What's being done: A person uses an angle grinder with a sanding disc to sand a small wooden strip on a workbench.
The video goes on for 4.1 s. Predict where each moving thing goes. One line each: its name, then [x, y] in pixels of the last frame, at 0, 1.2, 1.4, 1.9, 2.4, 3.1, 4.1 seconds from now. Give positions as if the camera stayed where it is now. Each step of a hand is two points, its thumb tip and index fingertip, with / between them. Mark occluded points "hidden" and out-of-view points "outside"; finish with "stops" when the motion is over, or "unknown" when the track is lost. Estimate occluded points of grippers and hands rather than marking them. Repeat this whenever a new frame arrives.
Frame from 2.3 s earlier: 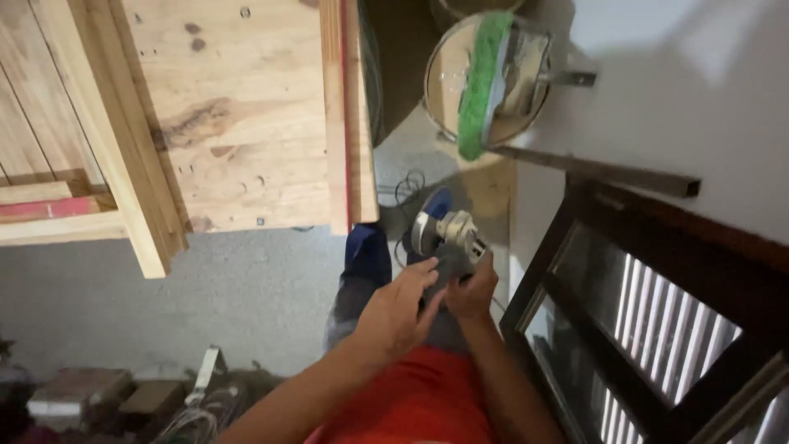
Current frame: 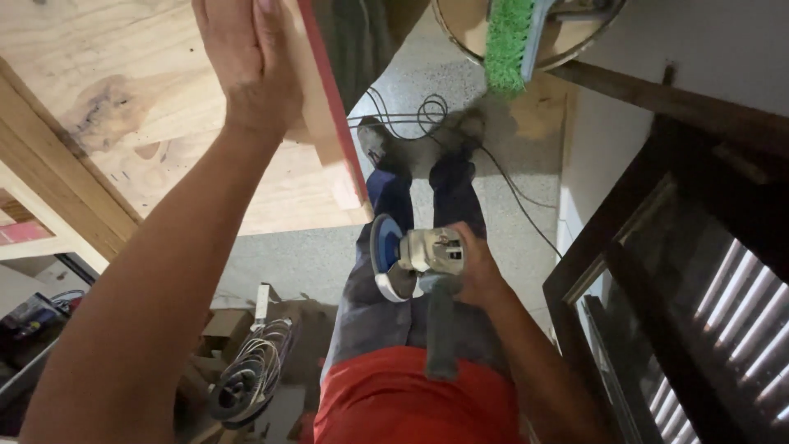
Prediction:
angle grinder with blue sanding disc: [429, 252] [387, 62] outside outside outside [399, 124] [420, 240]
small wooden strip with red edge: [316, 86] outside outside outside outside outside [288, 41]
left hand: [256, 3]/outside outside outside outside outside outside outside
right hand: [428, 285]/[438, 234] [378, 103]/[413, 31] outside outside outside [393, 166]/[412, 110] [408, 273]/[439, 221]

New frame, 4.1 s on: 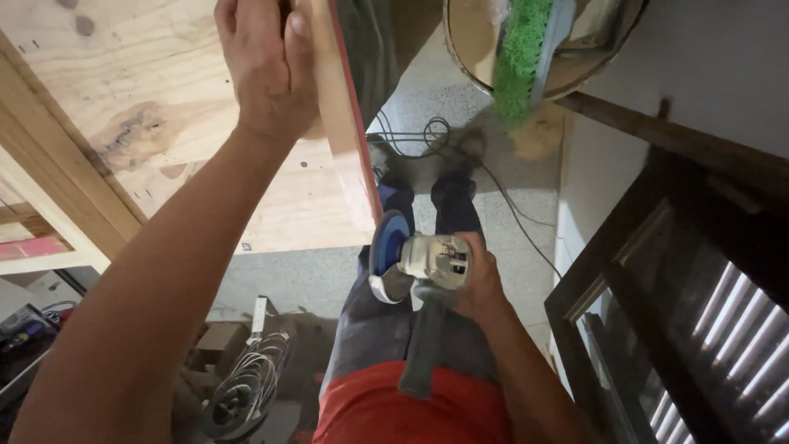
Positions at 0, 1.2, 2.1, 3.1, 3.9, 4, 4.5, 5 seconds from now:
angle grinder with blue sanding disc: [432, 259] outside [444, 289] [332, 244] [317, 208] [268, 260] [374, 143] [374, 58]
small wooden strip with red edge: [335, 86] outside [327, 54] [300, 154] [315, 157] [313, 154] [301, 164] [303, 158]
left hand: [285, 17]/[298, 10] outside [302, 7]/outside [267, 258]/[240, 249] [260, 250]/[245, 248] [257, 250]/[242, 252] [252, 249]/[238, 253] [266, 252]/[254, 248]
right hand: [419, 291]/[450, 240] outside [449, 316]/[472, 277] [357, 266]/[365, 236] [347, 205]/[350, 198] [298, 236]/[302, 230] [388, 184]/[426, 123] [417, 143]/[425, 42]

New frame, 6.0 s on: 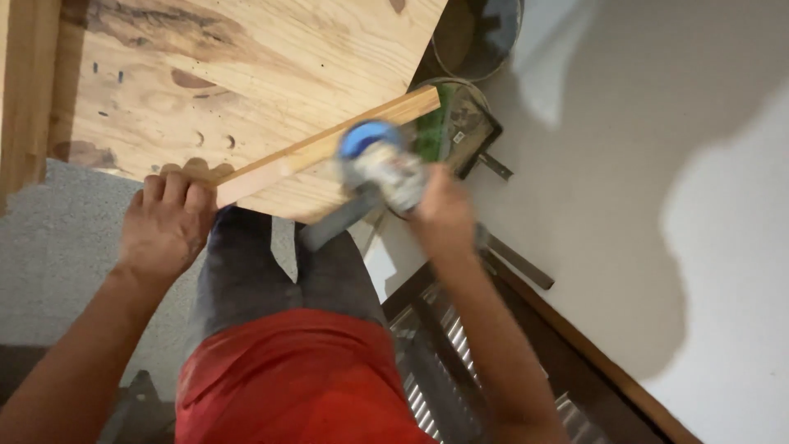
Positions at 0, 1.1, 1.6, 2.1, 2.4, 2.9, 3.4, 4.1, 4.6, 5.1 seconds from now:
angle grinder with blue sanding disc: [387, 174] [319, 204] [436, 141] [434, 153] [551, 191] [503, 216] [417, 200] [407, 146] [431, 132] [432, 128]
small wooden strip with red edge: [318, 149] [321, 149] [309, 153] [313, 154] [313, 156] [323, 83] [326, 146] [312, 169] stops
left hand: [205, 207]/[192, 198] [209, 202]/[192, 191] [211, 209]/[200, 179] [211, 207]/[197, 185] [173, 182]/[199, 148] [344, 133]/[306, 92] [254, 236]/[247, 198] [220, 231]/[206, 230] [221, 231]/[206, 230] [205, 237]/[202, 235]
right hand: [402, 187]/[430, 176] [356, 214]/[371, 193] [434, 191]/[468, 155] [441, 202]/[472, 163] [517, 221]/[562, 210] [480, 241]/[521, 231] [418, 238]/[453, 205] [421, 189]/[436, 150] [444, 180]/[459, 129] [428, 170]/[459, 127]

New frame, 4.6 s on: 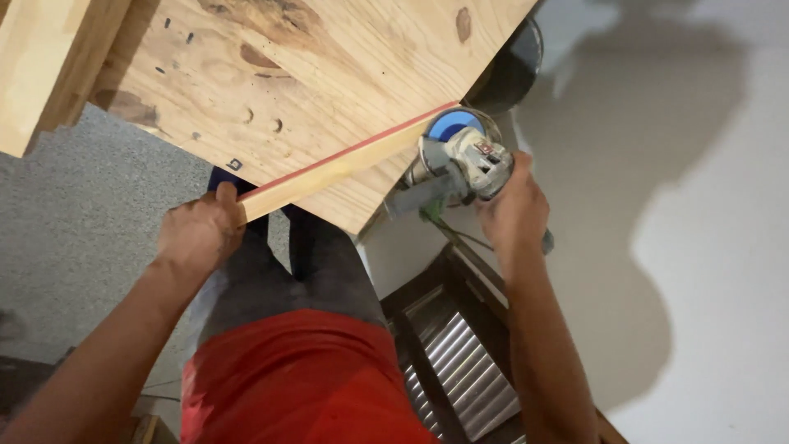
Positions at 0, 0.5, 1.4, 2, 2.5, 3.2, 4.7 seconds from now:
angle grinder with blue sanding disc: [473, 158] [475, 154] [446, 176] [408, 197] [487, 159] [350, 227] [438, 141]
left hand: [240, 213]/[223, 209] [224, 216]/[220, 214] [229, 216]/[223, 215] [238, 225]/[221, 211] [241, 226]/[224, 206] [256, 257]/[244, 236] [256, 257]/[256, 245]
right hand: [477, 204]/[500, 160] [463, 192]/[501, 158] [456, 208]/[482, 174] [433, 208]/[442, 192] [491, 193]/[524, 166] [371, 257]/[392, 210] [456, 184]/[472, 147]

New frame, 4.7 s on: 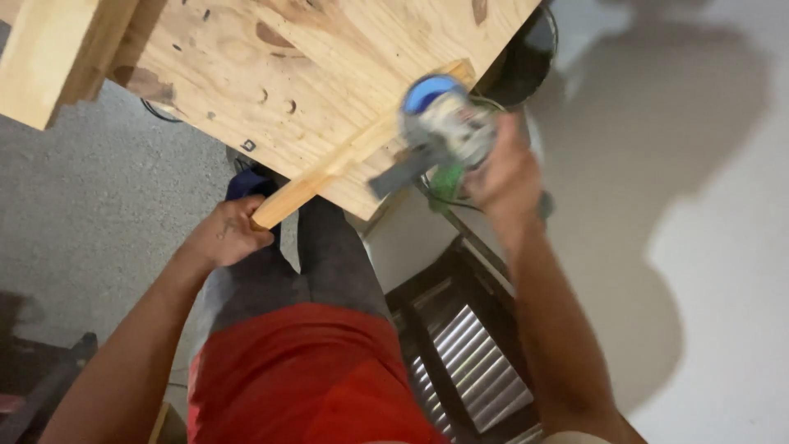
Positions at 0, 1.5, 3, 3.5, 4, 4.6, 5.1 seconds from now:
angle grinder with blue sanding disc: [452, 125] [487, 96] [355, 220] [510, 113] [359, 209] [378, 192] [523, 92]
small wooden strip with red edge: [360, 148] [362, 143] [371, 139] [366, 140] [371, 140] stops
left hand: [268, 240]/[268, 228] [273, 242]/[277, 229] [276, 229]/[261, 223] [272, 222]/[256, 213] stops
right hand: [470, 169]/[487, 131] [495, 153]/[523, 104] [390, 227]/[391, 200] [499, 165]/[542, 120] [398, 218]/[398, 192] [395, 214]/[412, 185] [501, 144]/[543, 110]

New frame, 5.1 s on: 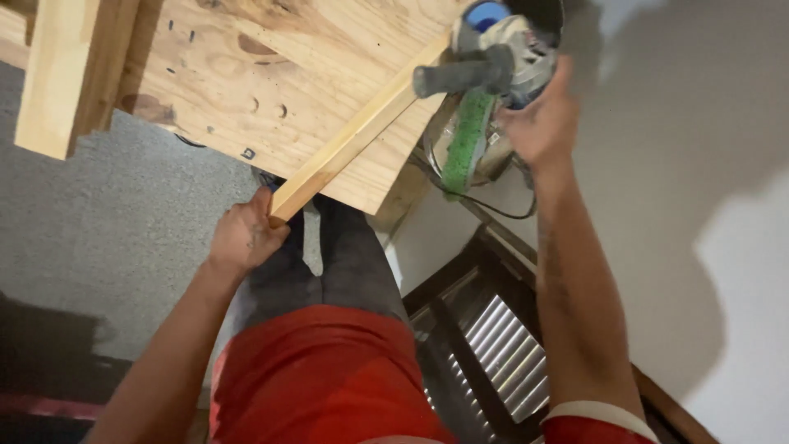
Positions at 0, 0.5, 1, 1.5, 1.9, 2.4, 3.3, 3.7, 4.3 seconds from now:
angle grinder with blue sanding disc: [512, 55] [436, 115] [430, 112] [325, 206] [474, 63] [368, 169] [433, 83] [427, 105] [421, 111]
small wooden strip with red edge: [366, 127] [356, 121] [351, 124] [350, 120] [354, 121] [355, 120] [349, 126] [357, 123] [349, 130]
left hand: [279, 229]/[264, 217] [281, 220]/[263, 207] [275, 226]/[266, 218] [274, 230]/[265, 225] [277, 232]/[266, 229] [278, 236]/[278, 231] [281, 238]/[289, 214] [288, 241]/[296, 220] [287, 243]/[290, 229]
right hand: [497, 114]/[536, 70] [443, 161]/[468, 119] [450, 153]/[466, 107] [368, 212]/[365, 182] [469, 121]/[514, 57] [405, 185]/[409, 152] [439, 132]/[469, 86] [437, 136]/[460, 106] [437, 158]/[457, 103]

